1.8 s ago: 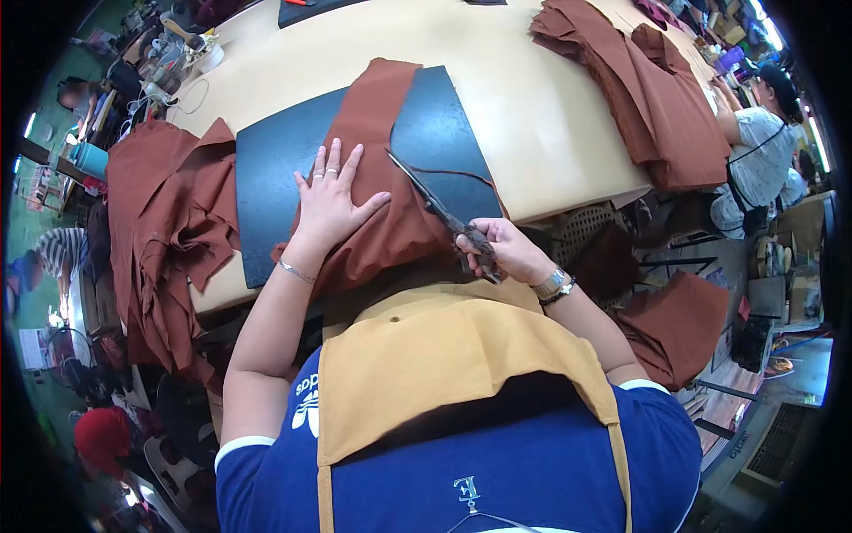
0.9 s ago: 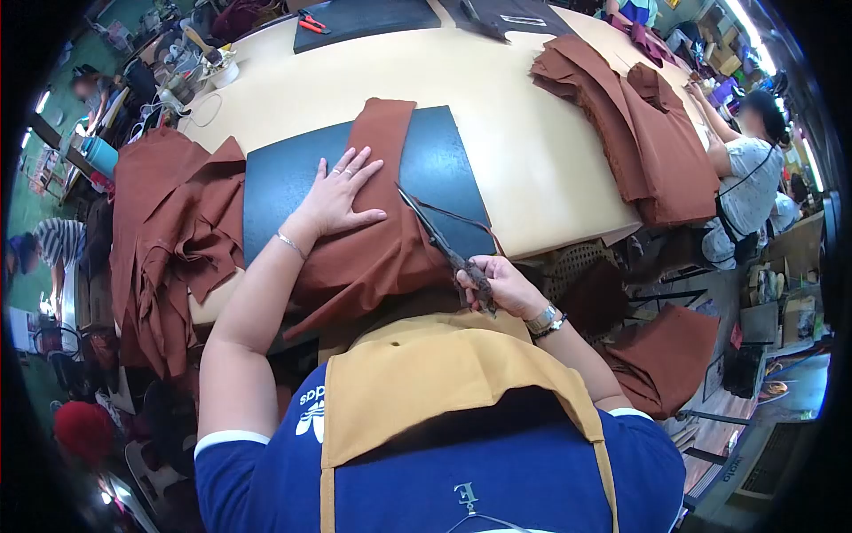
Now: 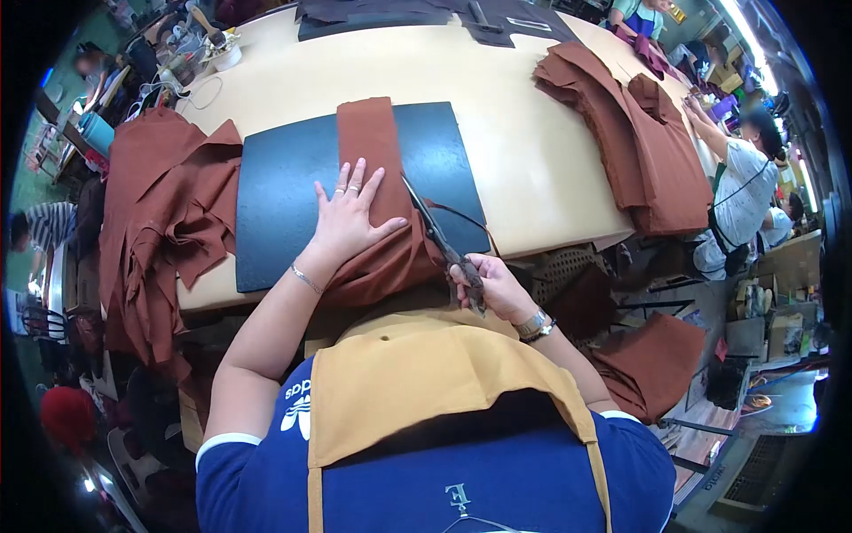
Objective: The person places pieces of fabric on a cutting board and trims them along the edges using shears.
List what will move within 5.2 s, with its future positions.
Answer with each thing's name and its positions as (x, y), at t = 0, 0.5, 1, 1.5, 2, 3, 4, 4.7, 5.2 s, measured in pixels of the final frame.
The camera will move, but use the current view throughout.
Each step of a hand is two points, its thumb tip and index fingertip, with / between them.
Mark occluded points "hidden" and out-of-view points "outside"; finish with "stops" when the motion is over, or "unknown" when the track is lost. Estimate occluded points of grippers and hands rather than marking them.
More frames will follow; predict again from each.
large metal shears: (445, 245) (448, 247) (448, 245) (451, 246) (454, 245) (458, 242) (498, 256) (493, 253) (498, 260)
rust-brown fabric piece: (383, 251) (392, 248) (392, 254) (399, 262) (407, 270) (413, 254) (362, 268) (388, 223) (387, 224)
left hand: (400, 224)/(377, 170) (395, 198)/(384, 180) (405, 208)/(388, 165) unknown
right hand: (452, 267)/(455, 280) (452, 270)/(456, 281) (452, 261)/(452, 274) (455, 263)/(453, 276) (456, 262)/(457, 273) (457, 258)/(457, 273) (524, 272)/(514, 293) (511, 273)/(515, 282) (516, 283)/(521, 289)

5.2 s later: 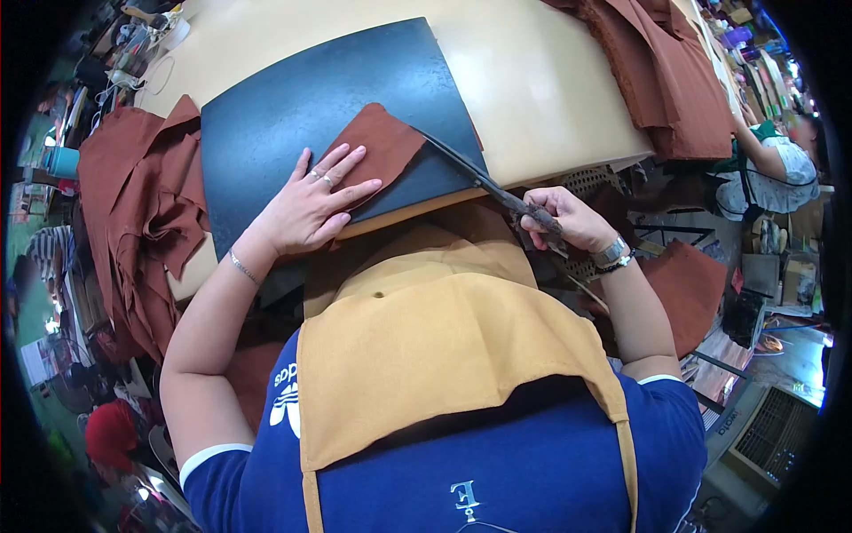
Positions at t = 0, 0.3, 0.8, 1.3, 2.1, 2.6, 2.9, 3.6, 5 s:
large metal shears: (499, 195) (489, 187) (490, 183) (483, 177) (494, 143) (500, 160) (496, 177) (470, 165) (541, 82)
rust-brown fabric piece: (362, 167) (374, 167) (369, 168) (375, 171) (377, 167) (371, 173) (374, 172) (376, 176) (357, 177)
left hand: (340, 216)/(376, 182) (344, 218)/(379, 184) (349, 223)/(381, 188) (350, 225)/(386, 195) (355, 232)/(385, 194) (355, 220)/(379, 184) (343, 208)/(374, 176) (350, 220)/(381, 193) (408, 127)/(408, 78)
right hand: (522, 222)/(529, 228) (509, 212)/(512, 218) (509, 206)/(514, 214) (495, 199)/(502, 207) (515, 170)/(516, 180) (523, 182)/(530, 194) (535, 186)/(532, 214) (488, 190)/(494, 196) (487, 106)/(496, 99)

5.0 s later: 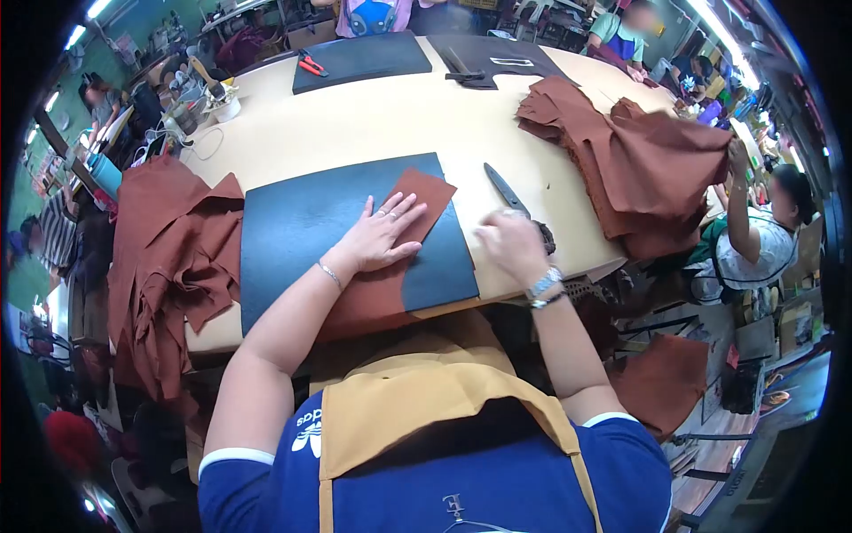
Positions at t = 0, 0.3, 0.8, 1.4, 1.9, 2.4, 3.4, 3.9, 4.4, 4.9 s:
large metal shears: (515, 205) (515, 205) (515, 205) (515, 205) (515, 208) (516, 210) (510, 267) (484, 295) (463, 294) (452, 291)
rust-brown fabric piece: (373, 282) (375, 280) (352, 275) (311, 211) (302, 186) (283, 190) (297, 199) (301, 202) (301, 216) (301, 219)
left hand: (418, 247)/(421, 206) (386, 256)/(362, 216) (298, 302)/(297, 293) (331, 237)/(303, 214) (280, 207)/(270, 170) (297, 218)/(270, 196) (413, 295)/(415, 254) (406, 286)/(409, 271) (406, 271)/(392, 222) (406, 274)/(391, 225)
right hand: (479, 233)/(486, 227) (405, 245)/(407, 211) (407, 240)/(418, 204) (421, 291)/(441, 237) (515, 238)/(518, 228) (524, 240)/(523, 230) (516, 288)/(515, 294) (505, 310)/(497, 330) (488, 304)/(476, 326) (468, 308)/(464, 323)

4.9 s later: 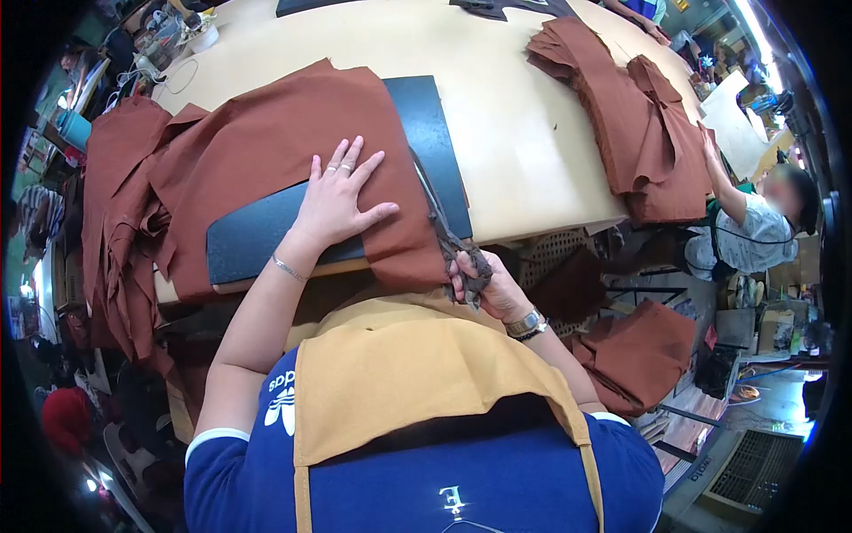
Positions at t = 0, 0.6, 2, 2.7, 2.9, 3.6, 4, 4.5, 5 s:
large metal shears: (445, 233) (441, 227) (443, 222) (442, 224) (443, 221) (457, 211) (457, 216) (487, 206) (541, 143)
rust-brown fabric piece: (273, 147) hidden (298, 156) hidden hidden (257, 184) (174, 147) (141, 183) (140, 175)
right hand: (460, 253)/(455, 270) (456, 252)/(451, 268) (451, 242)/(446, 263) (450, 239)/(443, 257) (450, 242)/(443, 260) (466, 238)/(456, 250) (472, 233)/(458, 250) (491, 228)/(485, 239) (538, 167)/(544, 168)

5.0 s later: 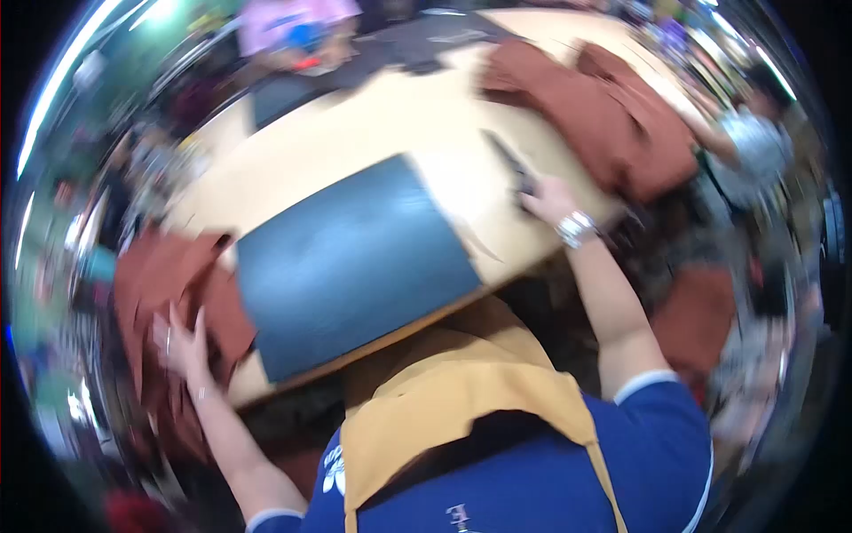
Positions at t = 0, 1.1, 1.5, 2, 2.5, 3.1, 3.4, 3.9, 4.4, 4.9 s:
rust-brown fabric piece: (603, 288) (603, 288) (603, 288) (603, 288) (606, 276) (364, 255) (367, 267) (376, 266) (379, 232) (343, 238)
left hand: (200, 313)/(169, 301) (345, 300)/(328, 274) (343, 304)/(329, 277) (354, 297)/(333, 271) (352, 298)/(334, 272) (290, 306)/(272, 284) (309, 267)/(286, 244) (340, 273)/(361, 243) (297, 253)/(292, 245) (220, 235)/(222, 228)
right hand: (524, 196)/(530, 194) (675, 312)/(682, 317) (580, 305)/(589, 297) (547, 308)/(556, 309) (632, 267)/(636, 264) (427, 321)/(413, 318) (434, 297)/(437, 280) (432, 268)/(436, 256) (466, 209)/(468, 204) outside

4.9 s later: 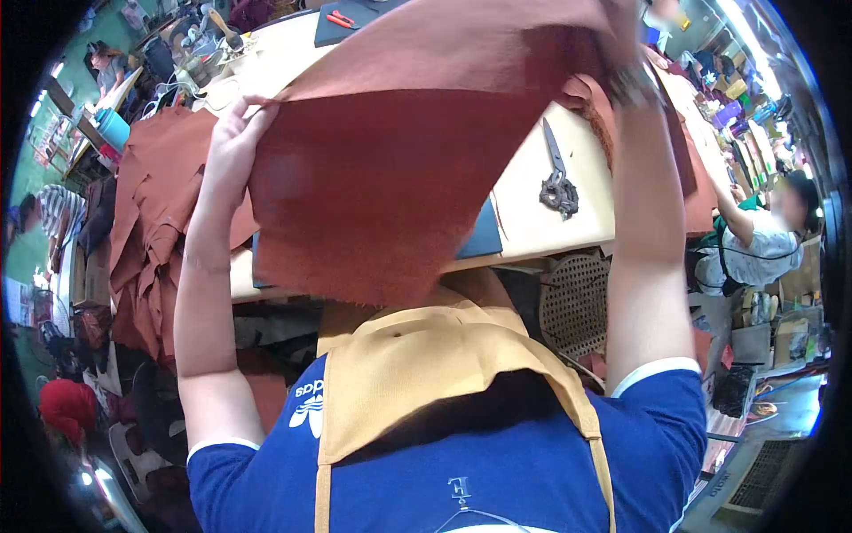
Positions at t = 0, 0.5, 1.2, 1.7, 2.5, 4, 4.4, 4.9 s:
large metal shears: (556, 173) (556, 173) (557, 170) (560, 175) (495, 252) (496, 246) (495, 239) (494, 230)
rust-brown fabric piece: (399, 153) (317, 179) (296, 140) (298, 146) (305, 144) stops
left hand: (271, 110)/(275, 104) (348, 207)/(314, 172) (337, 167)/(314, 132) (415, 191)/(395, 148) (449, 205)/(447, 178) (449, 215)/(447, 185) unknown
right hand: outside (416, 228)/(415, 195) (559, 195)/(566, 182) (557, 191)/(563, 198) (515, 273)/(498, 292) (497, 272)/(494, 278) (494, 264)/(491, 269) (493, 248)/(490, 256)

